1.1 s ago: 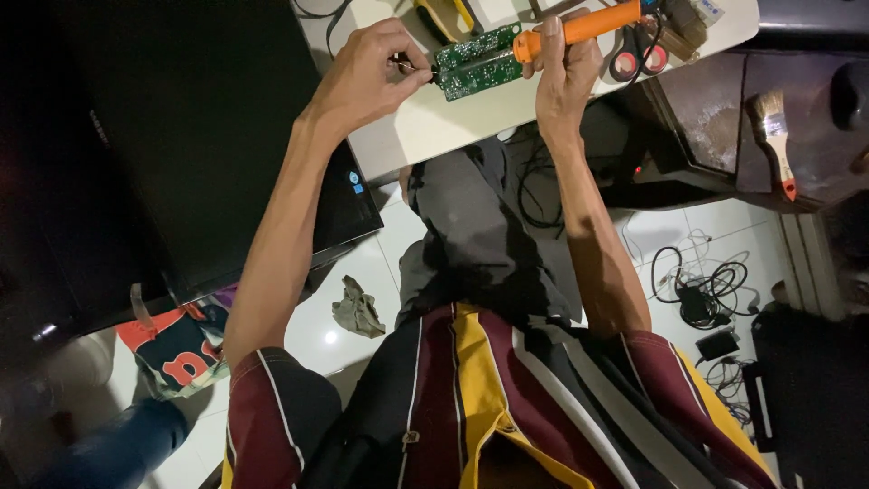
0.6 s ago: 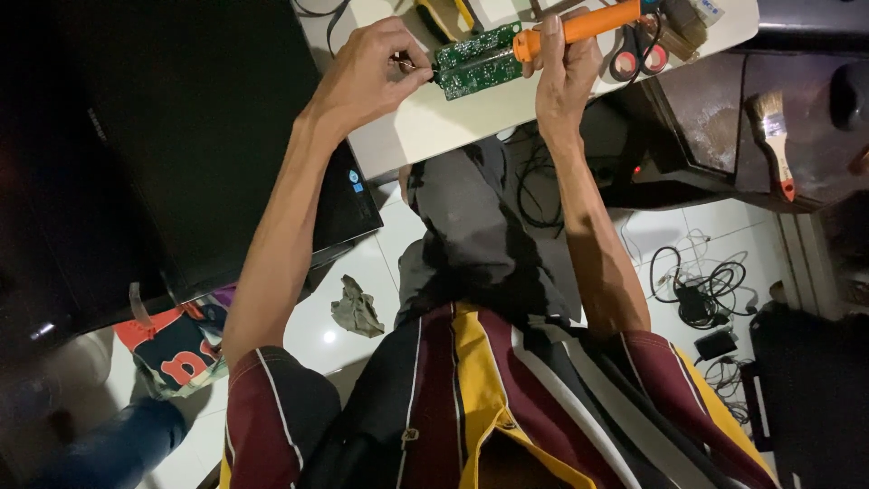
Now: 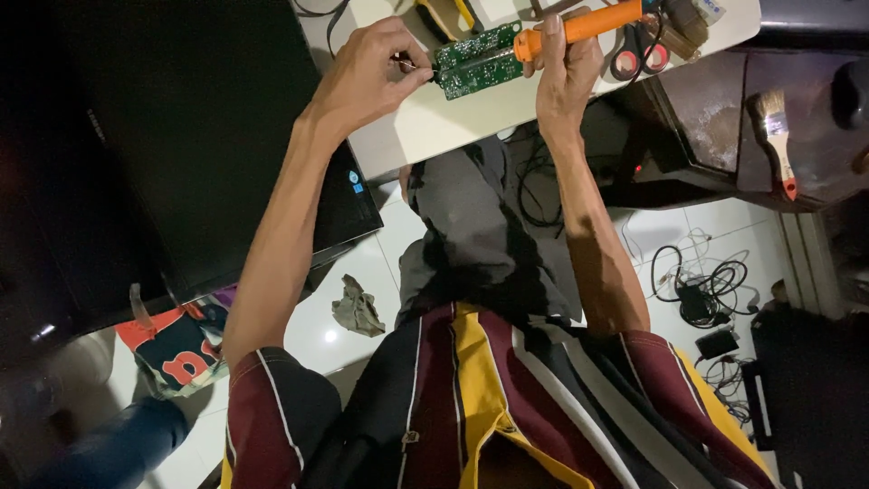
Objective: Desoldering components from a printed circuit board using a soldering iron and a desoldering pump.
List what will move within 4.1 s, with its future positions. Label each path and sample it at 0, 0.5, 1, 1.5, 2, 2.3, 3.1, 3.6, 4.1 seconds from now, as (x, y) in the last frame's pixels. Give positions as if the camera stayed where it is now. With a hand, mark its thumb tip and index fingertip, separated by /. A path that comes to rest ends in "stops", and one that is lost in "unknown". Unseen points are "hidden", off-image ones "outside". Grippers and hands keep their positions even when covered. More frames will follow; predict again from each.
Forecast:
orange soldering iron: (558, 34) (558, 34) (557, 34) (558, 35) (553, 46) (543, 72) (542, 93) stops
right hand: (552, 24)/(542, 33) (553, 26)/(545, 34) (552, 26)/(541, 33) (555, 24)/(544, 32) (542, 38)/(534, 46) (526, 61)/(530, 64) (524, 86)/(527, 80) stops

